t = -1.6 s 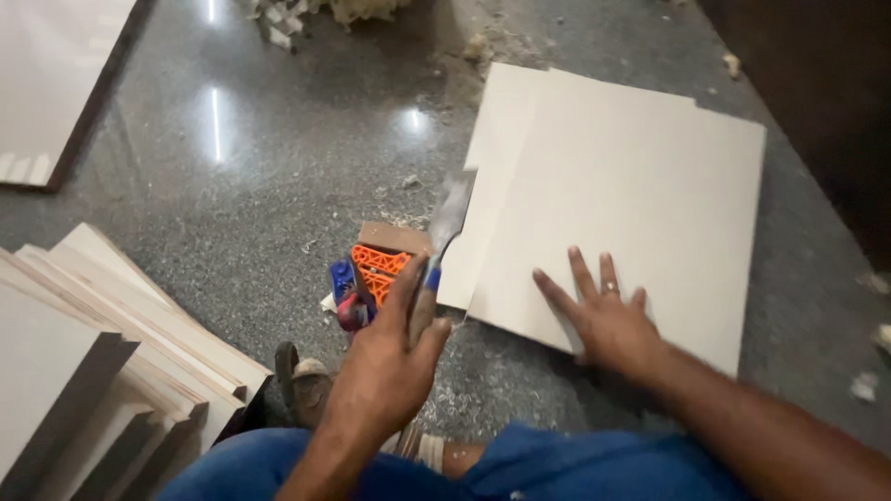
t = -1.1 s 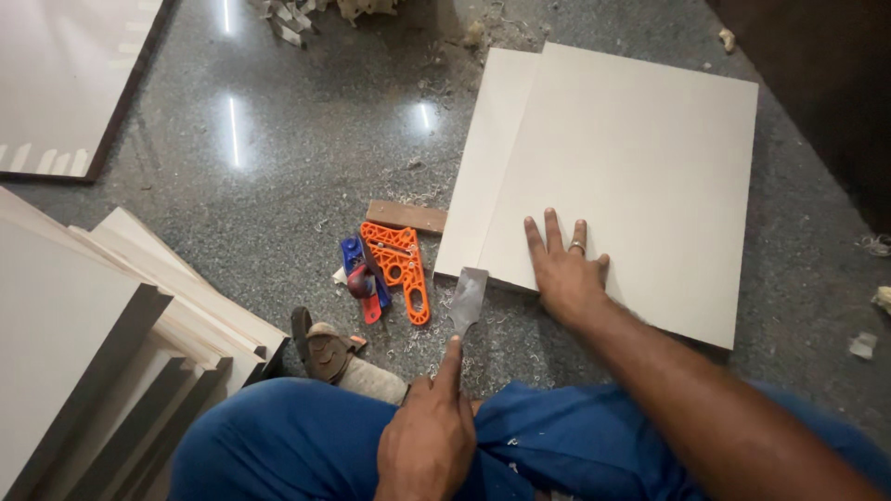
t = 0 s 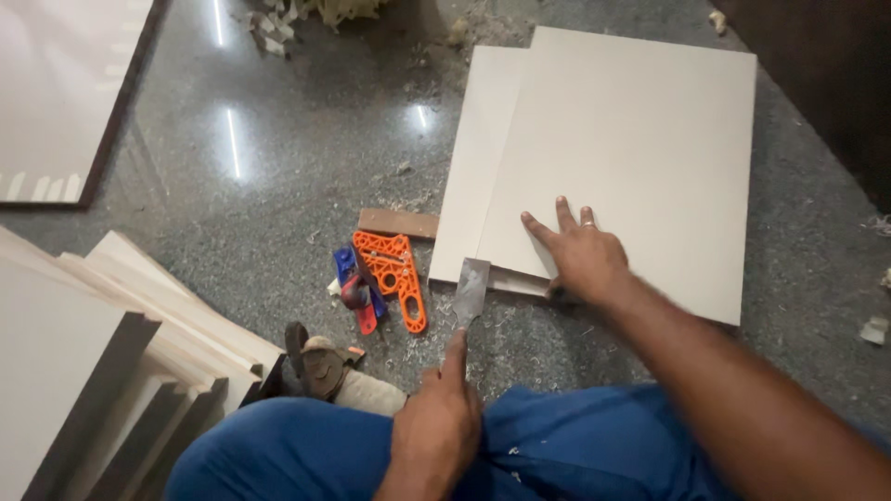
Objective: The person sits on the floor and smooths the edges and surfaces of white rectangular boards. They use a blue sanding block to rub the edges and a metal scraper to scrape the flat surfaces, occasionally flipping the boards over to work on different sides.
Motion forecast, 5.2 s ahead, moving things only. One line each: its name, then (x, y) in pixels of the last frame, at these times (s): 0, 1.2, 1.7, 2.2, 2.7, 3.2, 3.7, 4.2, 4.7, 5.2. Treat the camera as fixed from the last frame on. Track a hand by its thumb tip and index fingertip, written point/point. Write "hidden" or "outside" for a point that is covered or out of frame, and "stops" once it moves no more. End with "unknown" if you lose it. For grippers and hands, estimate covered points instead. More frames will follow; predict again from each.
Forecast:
wide metal chisel with wooden handle: (461, 334) (469, 313) (472, 293) (491, 195) (482, 227) (478, 277) (482, 214) (483, 187) (477, 198) (480, 147)
white rectangular board: (626, 167) (626, 153) (628, 155) (624, 153) (617, 154) (619, 166) (612, 164) (609, 164) (605, 168) (604, 170)
left hand: (468, 389)/(453, 334) (479, 360)/(461, 312) (482, 335)/(468, 289) (499, 229)/(488, 190) (493, 267)/(477, 227) (490, 322)/(467, 271) (491, 248)/(479, 208) (491, 222)/(480, 182) (486, 224)/(473, 185) (482, 180)/(475, 146)
right hand: (549, 294)/(521, 212) (522, 214)/(547, 178) (523, 217)/(542, 181) (517, 220)/(536, 183) (515, 233)/(534, 194) (546, 274)/(518, 215) (538, 274)/(515, 221) (534, 274)/(514, 221) (539, 287)/(511, 224) (541, 285)/(509, 226)

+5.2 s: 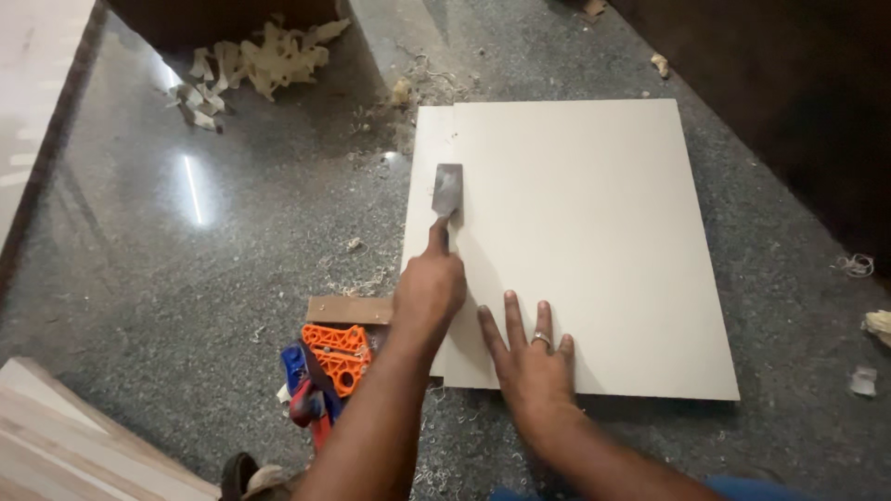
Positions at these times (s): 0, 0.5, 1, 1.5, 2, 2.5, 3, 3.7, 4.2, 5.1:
wide metal chisel with wooden handle: (443, 220) (440, 189) (437, 163) (444, 141) (443, 123) (367, 268) (439, 278) (429, 288) (430, 298) (411, 302)
white rectangular board: (578, 237) (575, 239) (570, 235) (569, 241) (569, 240) (572, 254) stops
left hand: (448, 256)/(437, 217) (447, 230)/(437, 191) (443, 204)/(435, 169) (452, 181)/(445, 146) (448, 143)/(443, 130) (347, 275)/(359, 251) (453, 184)/(409, 153) (447, 200)/(417, 178) (448, 209)/(418, 187) (410, 206)/(399, 200)
right hand: (523, 368)/(483, 304) (520, 374)/(483, 308) (526, 377)/(484, 310) (533, 377)/(483, 312) (532, 387)/(486, 319) (438, 338)/(456, 243) (441, 308)/(441, 310) (466, 408)/(445, 329) (471, 401)/(443, 338) (467, 409)/(444, 337)

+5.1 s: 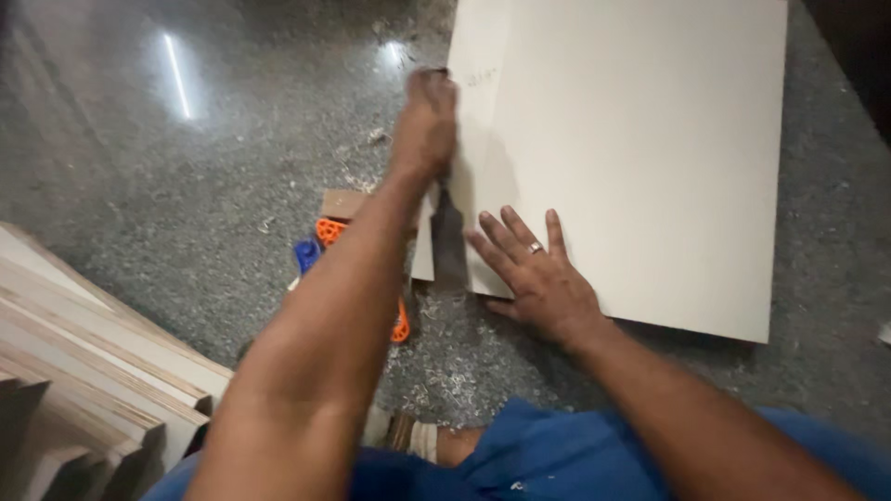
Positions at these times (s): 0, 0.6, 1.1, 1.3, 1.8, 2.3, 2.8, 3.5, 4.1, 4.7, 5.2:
wide metal chisel with wooden handle: (444, 188) (310, 144) (316, 149) stops
white rectangular board: (633, 146) (630, 143) (647, 145) (623, 135) (608, 146) (622, 143) (741, 133) (801, 238) outside outside outside
small blue and red hand plane: (306, 257) (306, 257) (306, 257) (306, 257) (306, 257) (306, 257) (306, 257) (306, 257) (306, 257) (338, 306) (351, 249)
left hand: (442, 85)/(428, 79) (241, 129)/(217, 145) (393, 174)/(369, 155) (496, 238)/(450, 231) (437, 165)/(404, 158) (453, 137)/(434, 152) (673, 189)/(646, 38) (821, 302)/(853, 106) outside/(787, 345) (341, 264)/(305, 265) (340, 248)/(341, 253)
right hand: (485, 310)/(469, 235) (480, 306)/(452, 246) (523, 272)/(544, 183) (666, 215)/(754, 191) (611, 274)/(705, 218) (612, 333)/(706, 245) (640, 357)/(707, 258) (826, 89)/outside outside (660, 497)/(650, 342) (704, 470)/(681, 332)

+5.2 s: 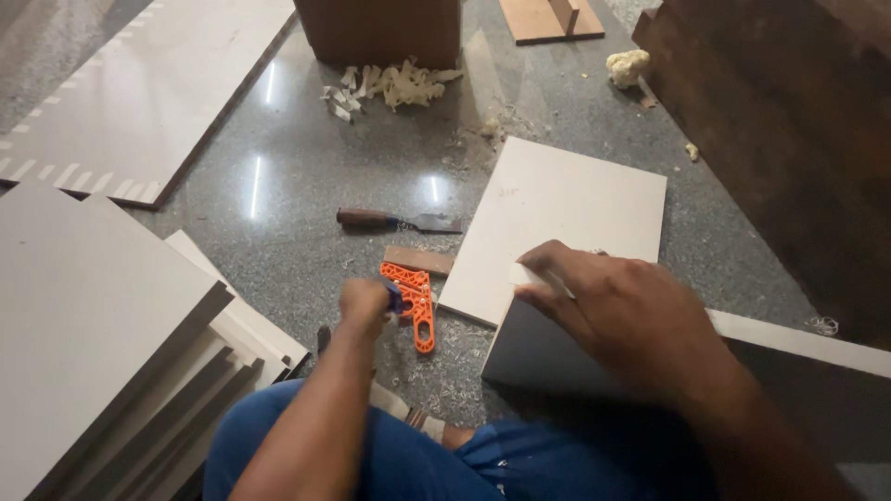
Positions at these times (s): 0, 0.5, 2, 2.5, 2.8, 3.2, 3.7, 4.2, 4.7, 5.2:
white rectangular board: (689, 369) (681, 393) (706, 375) (705, 376) (707, 376) (705, 378) (713, 370) (710, 377) stops
small blue and red hand plane: (391, 298) (442, 323) (490, 353) (494, 312) (494, 332) (496, 322) (489, 365) (498, 362) (511, 292) (516, 283)
crumpled scrap of white tape: hidden (483, 327) (525, 344) stops
left hand: (387, 291)/(386, 295) (412, 281)/(457, 277) (487, 318)/(497, 300) (487, 294)/(495, 291) (490, 315)/(497, 308) (504, 283)/(508, 275) (490, 313)/(496, 310) (515, 263)/(520, 252) (501, 280)/(504, 274) (496, 270)/(497, 267)
right hand: (531, 296)/(541, 273) (518, 314)/(537, 284) (527, 307)/(540, 283) (526, 325)/(536, 296) (530, 316)/(538, 291) (530, 319)/(544, 293) (535, 309)/(544, 282) (536, 306)/(552, 281) (536, 316)/(552, 291) (533, 310)/(545, 288)

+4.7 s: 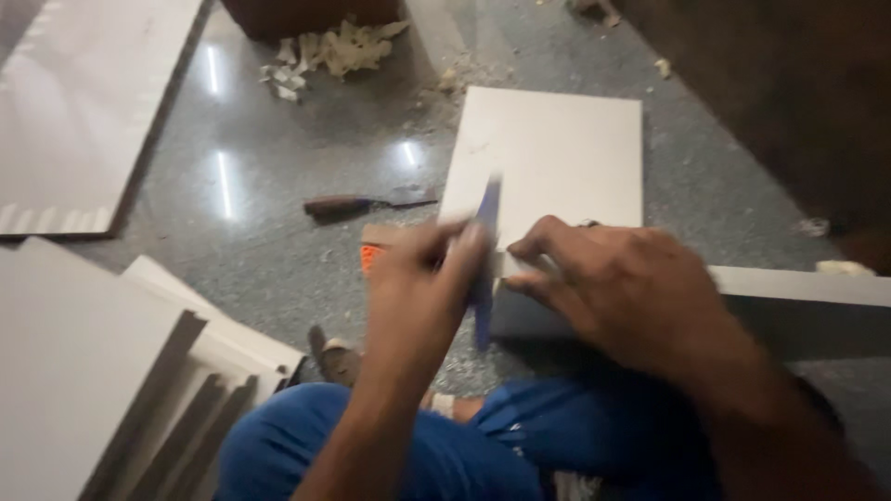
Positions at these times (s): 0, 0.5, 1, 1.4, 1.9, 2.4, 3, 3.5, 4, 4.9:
white rectangular board: (710, 320) (714, 314) (708, 306) (707, 302) (713, 308) (710, 295) (711, 292) (712, 289) (714, 282) (716, 293)
small blue and red hand plane: (486, 262) (490, 250) (482, 279) (478, 275) (504, 239) (481, 271) (486, 242) (479, 318) (486, 291) (486, 284)
left hand: (474, 250)/(479, 242) (467, 241)/(470, 235) (485, 232)/(489, 217) (473, 263)/(478, 254) (481, 228)/(483, 223) (484, 231)/(490, 220) (478, 207)/(493, 197) (474, 258)/(480, 254) (481, 247)/(486, 227) (488, 234)/(497, 227)
right hand: (517, 282)/(531, 250) (513, 276)/(523, 249) (516, 274)/(529, 245) (515, 264)/(523, 235) (514, 277)/(531, 245) (513, 266)/(521, 238) (518, 263)/(522, 219) (516, 261)/(527, 230) (512, 256)/(525, 219) (518, 270)/(531, 241)

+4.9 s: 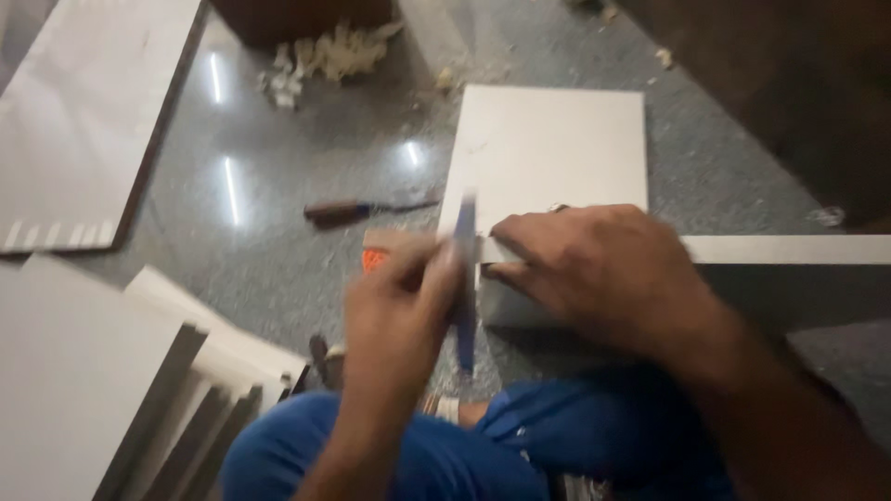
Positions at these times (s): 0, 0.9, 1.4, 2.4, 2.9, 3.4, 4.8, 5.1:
white rectangular board: (696, 289) (706, 280) (713, 273) (735, 283) (659, 295) (604, 284) (591, 289) (613, 272)
small blue and red hand plane: (465, 285) (472, 243) (477, 251) (480, 214) (392, 313) (387, 308) (412, 313) (436, 275)
crumpled scrap of white tape: (498, 313) (498, 313) (498, 313) (498, 313) (489, 286) (458, 216) hidden hidden
left hand: (465, 235)/(476, 227) (457, 231)/(463, 222) (468, 232)/(474, 220) (469, 179)/(477, 172) (379, 279)/(390, 266) (373, 284)/(379, 270) (398, 287)/(411, 263) (416, 251)/(431, 226)
right hand: (499, 270)/(512, 240) (497, 274)/(504, 239) (497, 269)/(506, 237) (505, 287)/(514, 253) (510, 285)/(501, 224) (486, 236)/(538, 236) (483, 261)/(483, 206) (478, 265)/(475, 229)

